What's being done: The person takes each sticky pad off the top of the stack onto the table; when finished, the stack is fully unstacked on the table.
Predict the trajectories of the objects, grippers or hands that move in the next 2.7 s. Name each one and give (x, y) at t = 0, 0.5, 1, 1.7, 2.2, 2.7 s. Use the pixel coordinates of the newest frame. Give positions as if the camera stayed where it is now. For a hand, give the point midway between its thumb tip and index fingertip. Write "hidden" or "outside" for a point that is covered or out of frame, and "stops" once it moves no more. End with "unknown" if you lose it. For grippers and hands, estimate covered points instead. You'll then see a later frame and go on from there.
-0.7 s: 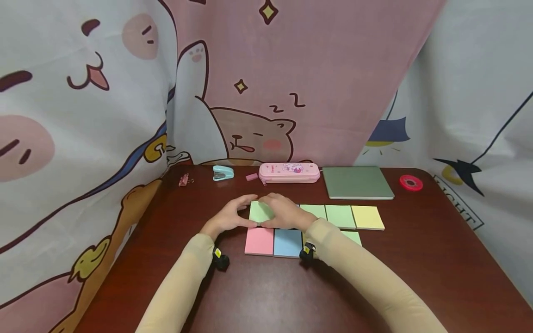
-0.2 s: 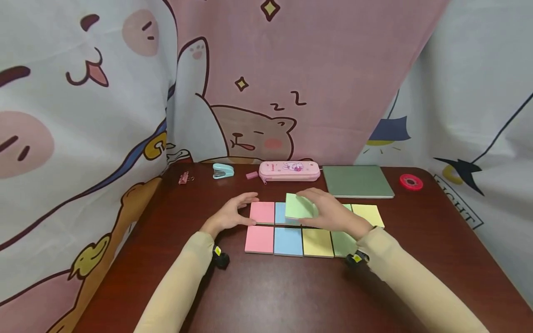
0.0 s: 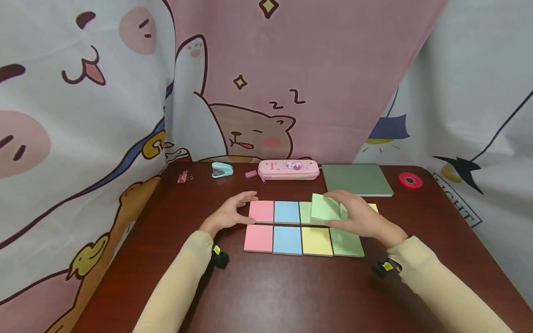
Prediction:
light green sticky note pad: (326, 207) (364, 224) (377, 239) stops
right hand: (330, 210) (368, 227) (382, 244) stops

